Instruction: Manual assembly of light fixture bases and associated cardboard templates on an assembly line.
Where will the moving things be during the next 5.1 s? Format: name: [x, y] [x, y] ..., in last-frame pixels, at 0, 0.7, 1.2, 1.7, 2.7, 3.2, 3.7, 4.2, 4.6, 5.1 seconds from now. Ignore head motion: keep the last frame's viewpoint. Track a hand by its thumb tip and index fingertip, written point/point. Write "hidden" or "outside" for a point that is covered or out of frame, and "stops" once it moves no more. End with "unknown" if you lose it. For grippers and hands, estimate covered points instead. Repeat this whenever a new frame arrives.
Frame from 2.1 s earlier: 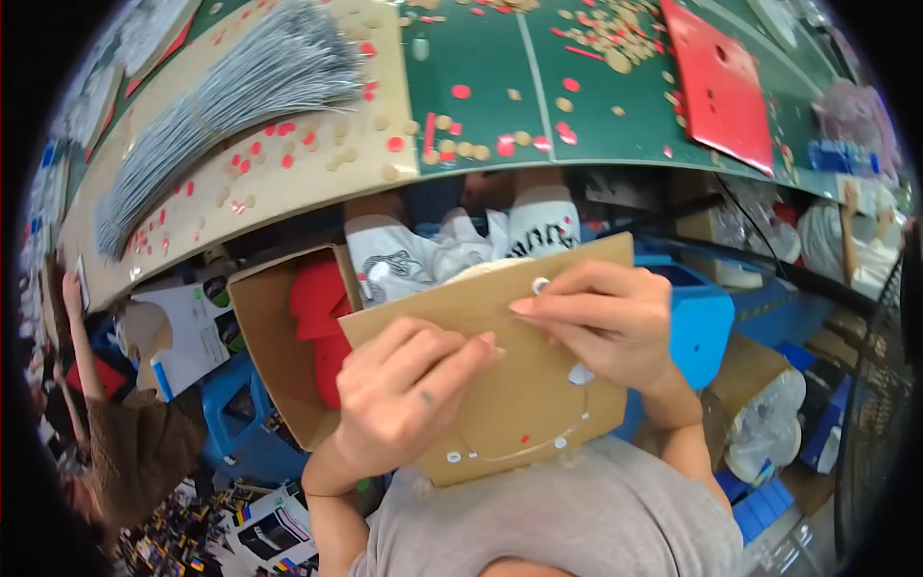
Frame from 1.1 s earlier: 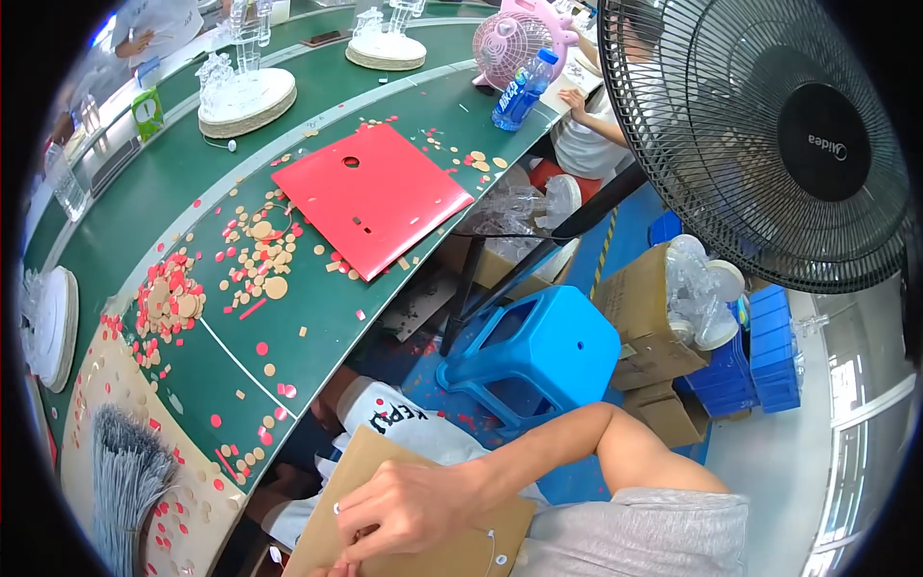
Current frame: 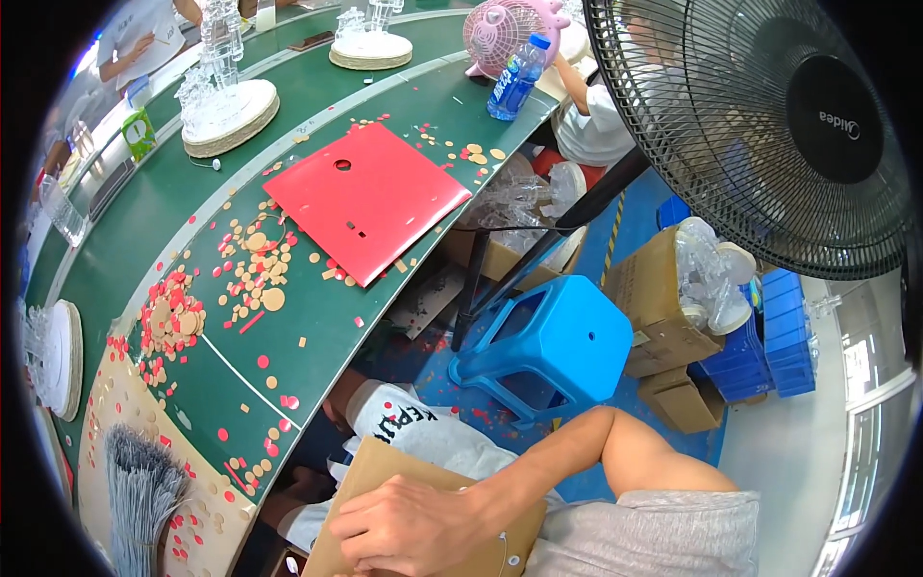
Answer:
square brown and red cardboard sheet: [425, 527] [415, 529] [413, 513] [416, 509] [447, 528] [448, 514] [419, 528] [413, 524] [418, 487] [270, 95]
thin silver twist wire: [503, 548] [478, 529] hidden hidden hidden hidden [339, 548] [337, 543] [338, 516] hidden
left hand: [366, 571]/outside [359, 572]/[340, 567] outside/[350, 547] [348, 568]/[338, 553] [373, 557]/[355, 532] [389, 549]/[379, 537] [337, 564]/[294, 537] [340, 554]/[291, 523] [335, 531]/[304, 504] [167, 558]/[162, 543]
right hand: [365, 560]/[374, 552] [352, 549]/[360, 538] [373, 562]/[369, 546] [362, 553]/[360, 544] [388, 524]/[369, 520] [385, 500]/[348, 471] [369, 525]/[336, 527] [363, 513]/[337, 519] [441, 408]/[420, 397] [351, 207]/[314, 173]

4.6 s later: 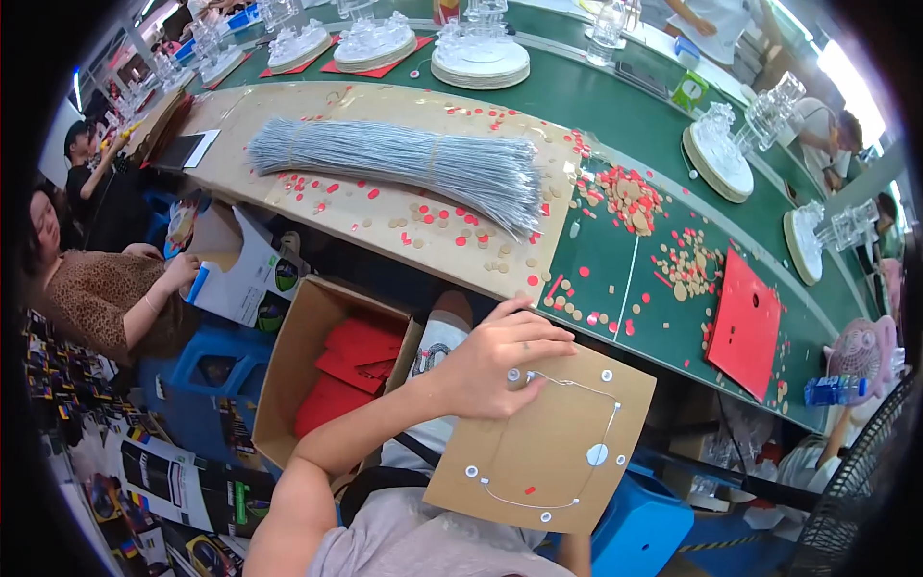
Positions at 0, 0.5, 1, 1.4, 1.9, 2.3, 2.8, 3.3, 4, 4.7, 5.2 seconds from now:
square brown and red cardboard sheet: [545, 437] [801, 247] [590, 108] [569, 106] [569, 106] hidden hidden hidden hidden hidden hidden
clear tower lamp with round white base: hidden [727, 359] [619, 85] [581, 76] [581, 76] hidden hidden hidden hidden hidden hidden
clear tower lamp with round white base: [480, 52] [480, 52] [480, 52] [480, 52] [344, 14] [321, 338] [440, 366] [505, 387] [503, 415] [504, 421] [472, 403]
left hand: [538, 380]/[574, 354] [422, 200]/[437, 196] [444, 232]/[438, 229] [442, 241]/[436, 230] [239, 165]/[315, 134] [232, 367]/[266, 334] [411, 432]/[404, 375] [445, 397]/[420, 329] [441, 355]/[448, 360] [418, 447]/[397, 457] [424, 459]/[410, 399]
right hand: [612, 438]/[616, 419] [754, 324]/[765, 291] [642, 82]/[629, 74] outside unknown

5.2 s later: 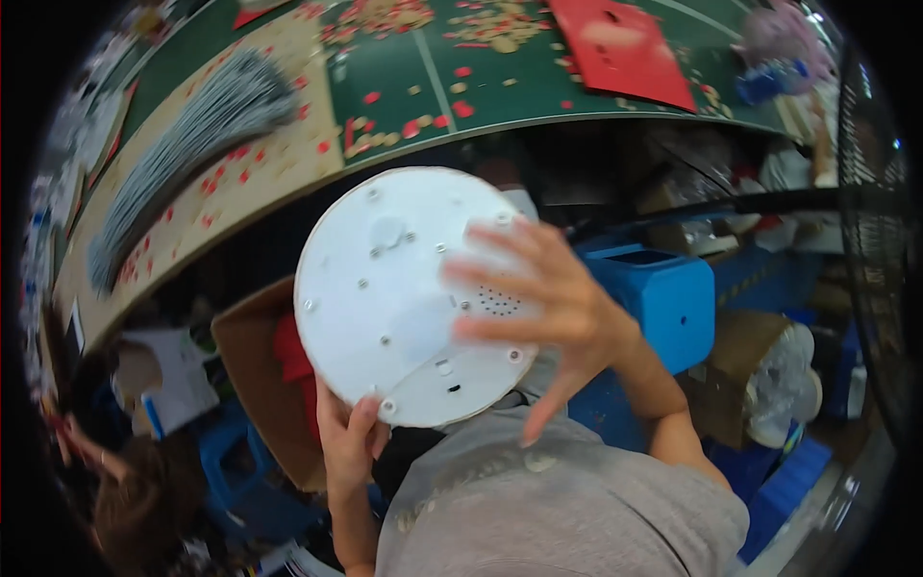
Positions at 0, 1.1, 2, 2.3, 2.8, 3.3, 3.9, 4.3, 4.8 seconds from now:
clear tower lamp with round white base: [418, 296] [366, 322] [415, 200] [418, 202] [422, 199] [414, 210] [434, 174] [400, 282] [453, 169]
square brown and red cardboard sheet: [620, 48] [450, 250] [427, 300] [427, 299] [420, 299] [418, 307] [416, 291] [469, 257] [448, 270]
left hand: [368, 393]/[328, 341] [371, 377]/[322, 329] [389, 409]/[347, 332] [393, 393]/[348, 326] [386, 396]/[307, 328] [386, 407]/[297, 328] [370, 380]/[299, 317] [331, 384]/[305, 311] [320, 398]/[312, 318]
right hand: [507, 414]/[463, 313] [626, 215]/[599, 190] [551, 298]/[559, 219] [554, 304]/[554, 223] [547, 307]/[549, 219] [552, 300]/[548, 221] [521, 386]/[509, 302] [607, 296]/[546, 271] [545, 368]/[514, 319]

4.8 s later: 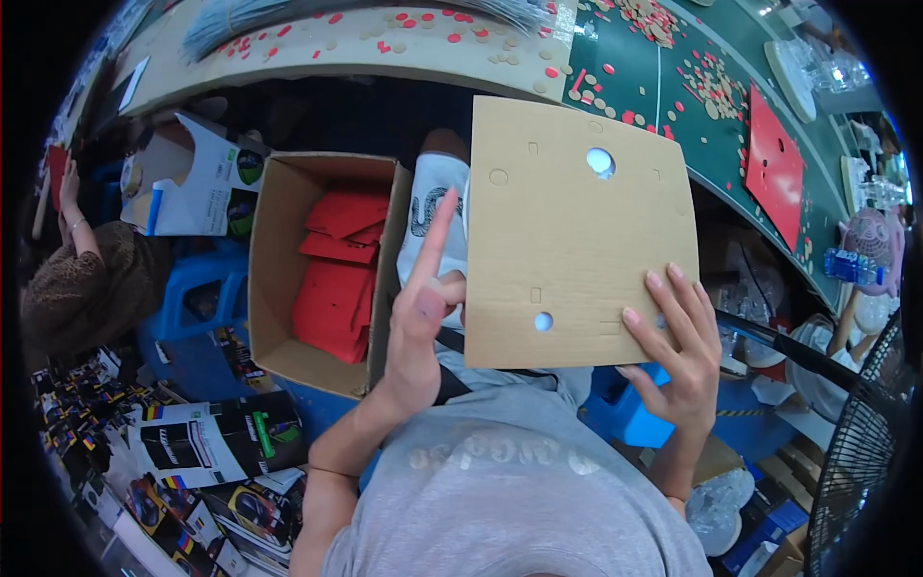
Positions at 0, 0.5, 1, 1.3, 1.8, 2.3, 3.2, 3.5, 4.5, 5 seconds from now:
clear tower lamp with round white base: [600, 163] [611, 174] [610, 175] [599, 200] [582, 215] [567, 228] [561, 229] [556, 235] [582, 207] [588, 203]
square brown and red cardboard sheet: [580, 242] [574, 246] [572, 254] [572, 268] [572, 268] [563, 267] [575, 257] [566, 266] stops
left hand: [442, 285]/[441, 204] [488, 299]/[436, 189] [479, 294]/[473, 198] [501, 246]/[504, 156] [514, 253]/[497, 159] [501, 256]/[493, 160] [528, 290]/[573, 267] [541, 302]/[589, 270] [574, 359]/[604, 259] [579, 349]/[608, 254]
right hand: [617, 370]/[621, 315] [588, 387]/[604, 334] [653, 334]/[663, 283] [636, 305]/[662, 240] [626, 296]/[672, 206] [631, 299]/[651, 229] [648, 249]/[676, 195] [639, 269]/[691, 196] [598, 58]/[600, 22] outside

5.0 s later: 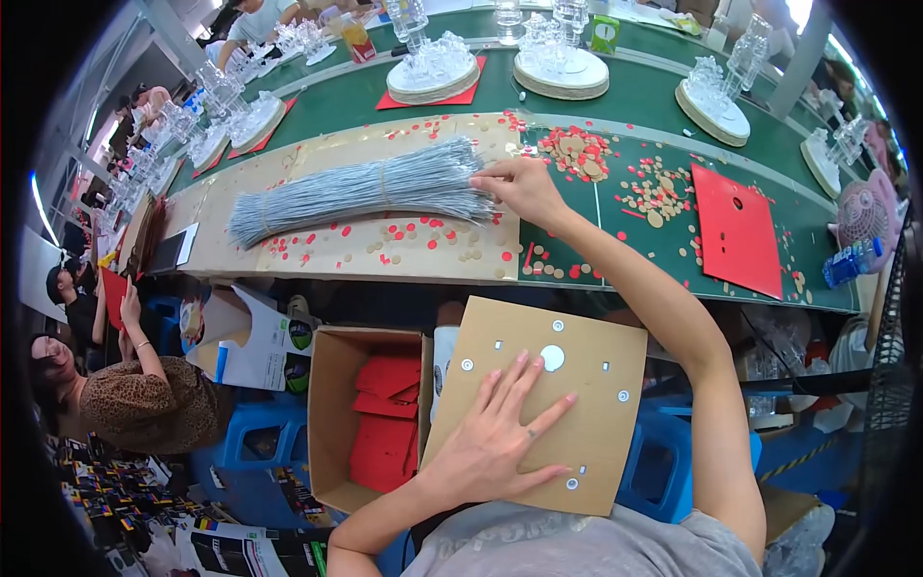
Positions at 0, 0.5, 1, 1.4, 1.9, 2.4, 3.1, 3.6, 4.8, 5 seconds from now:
clear tower lamp with round white base: [551, 358] [558, 352] [568, 335] [552, 337] [550, 334] [544, 332] [545, 332] [544, 339] [565, 340] [568, 340]
square brown and red cardboard sheet: [539, 407] [543, 404] [561, 393] [548, 397] [550, 392] [546, 389] [547, 388] [544, 387] [547, 398] [549, 396]
thin silver twist wire: [469, 179] [608, 245] [661, 350] [704, 482] [633, 453] [602, 453] [596, 450] [595, 449] [633, 438] [635, 438]
left hand: [564, 468]/[573, 393] [559, 500]/[576, 433] [545, 487]/[582, 449] [534, 496]/[576, 461] [542, 500]/[583, 457] [538, 498]/[580, 457] [550, 495]/[576, 455] [561, 464]/[566, 437] [484, 470]/[494, 460] [489, 466]/[498, 461]
right hand: [476, 184]/[476, 178] [775, 315]/[769, 301] [777, 568]/[790, 557] [631, 468]/[615, 451] [639, 473]/[612, 443] [630, 482]/[615, 448] [628, 476]/[611, 446] [608, 479]/[604, 445] [569, 478]/[529, 450] [573, 484]/[532, 450]

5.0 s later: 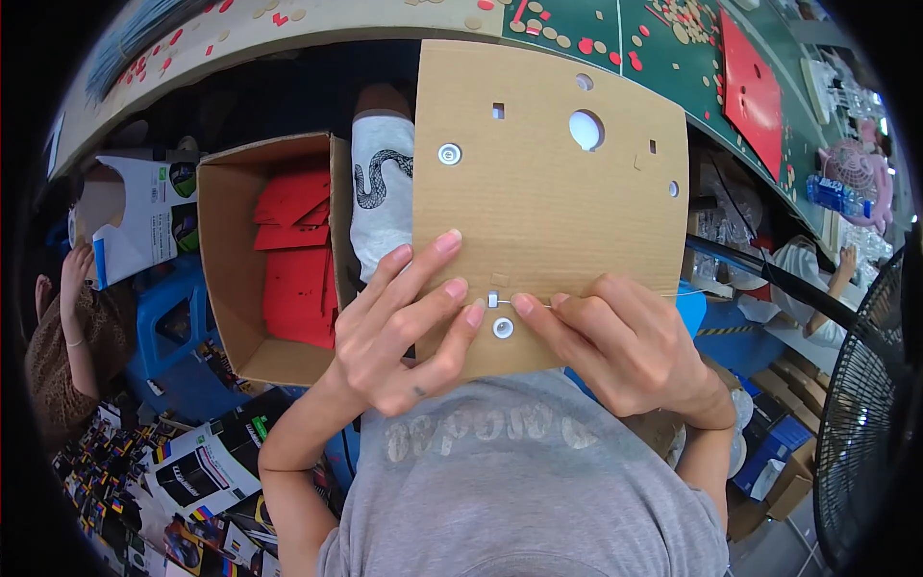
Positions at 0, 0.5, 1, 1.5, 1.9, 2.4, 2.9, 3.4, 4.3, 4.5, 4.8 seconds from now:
clear tower lamp with round white base: [586, 130] [589, 133] [589, 130] [585, 136] [582, 131] [549, 135] [540, 134] [523, 171] [523, 198] [523, 200] hidden
square brown and red cardboard sheet: [548, 211] [552, 210] [553, 207] [553, 222] [554, 217] [542, 216] [559, 212] [544, 223] [536, 228] stops
thin silver twist wire: [678, 294] [682, 290] [683, 282] [664, 293] [665, 292] [591, 303] [671, 277] [685, 307] stops
left hand: [454, 320]/[472, 314] [460, 318]/[473, 316] [485, 330]/[462, 309] [471, 329]/[444, 295] [411, 311]/[398, 321] [453, 239]/[452, 208] [535, 305]/[611, 254] [559, 299]/[605, 205] [565, 313]/[595, 208] [564, 314]/[598, 209] [562, 317]/[604, 208]
right hand: [578, 346]/[528, 298] [581, 344]/[538, 295] [583, 335]/[544, 293] [546, 334]/[521, 299] [525, 346]/[523, 306] [562, 372]/[572, 336] [830, 247]/[824, 203] [664, 209]/[648, 175] [661, 243]/[641, 186] [657, 247]/[639, 192] [658, 246]/[641, 194]

